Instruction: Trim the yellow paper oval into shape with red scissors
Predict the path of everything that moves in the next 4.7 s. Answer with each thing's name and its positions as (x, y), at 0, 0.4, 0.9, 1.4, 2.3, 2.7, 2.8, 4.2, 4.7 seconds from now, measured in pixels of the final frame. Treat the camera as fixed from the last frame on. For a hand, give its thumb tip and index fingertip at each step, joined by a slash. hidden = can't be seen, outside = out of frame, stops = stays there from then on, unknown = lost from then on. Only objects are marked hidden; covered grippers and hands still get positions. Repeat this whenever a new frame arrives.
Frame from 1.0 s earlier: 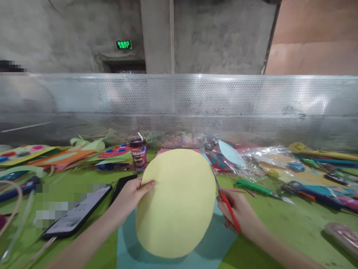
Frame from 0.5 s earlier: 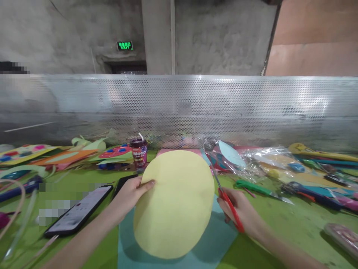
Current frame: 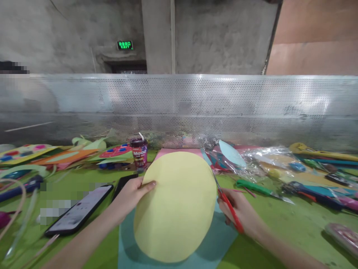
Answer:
yellow paper oval: (175, 206) (175, 206) (174, 194) (175, 195) (178, 196) stops
right hand: (217, 200)/(219, 206) (216, 199)/(220, 205) (217, 198)/(222, 205) (211, 201)/(214, 207) (212, 202)/(212, 208) (212, 202)/(212, 208) (212, 202)/(213, 207) (215, 200)/(218, 206) (214, 200)/(216, 207)

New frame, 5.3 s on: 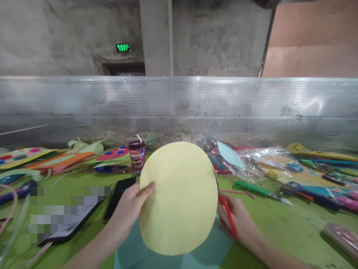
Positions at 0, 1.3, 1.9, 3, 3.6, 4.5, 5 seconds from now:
yellow paper oval: (178, 198) (178, 200) (179, 201) (181, 203) (179, 203) (171, 199) (174, 196)
red-handled scissors: (222, 200) (222, 198) (223, 198) (224, 199) (224, 198) (225, 193) (226, 189)
left hand: (156, 184)/(159, 182) (156, 183)/(159, 180) (157, 184)/(160, 181) (158, 185)/(161, 184) (158, 184)/(161, 181) (151, 188)/(156, 181) (146, 184)/(156, 182)
right hand: (213, 202)/(216, 208) (216, 199)/(217, 207) (216, 200)/(223, 207) stops

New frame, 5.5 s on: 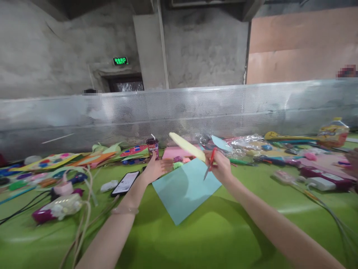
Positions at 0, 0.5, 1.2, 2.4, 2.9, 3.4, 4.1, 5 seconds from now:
yellow paper oval: (187, 146) (175, 178) (180, 185) (178, 162) stops
red-handled scissors: (211, 159) (196, 180) (207, 161) (208, 163) stops
left hand: (156, 151)/(172, 159) (163, 175)/(163, 174) (169, 168)/(171, 168) (159, 156)/(160, 157) (159, 156)/(160, 157) (160, 156)/(160, 158) (159, 156)/(159, 157) (156, 155)/(158, 156)
right hand: (208, 160)/(206, 160) (190, 184)/(190, 180) (200, 164)/(202, 165) (208, 167)/(209, 169) stops

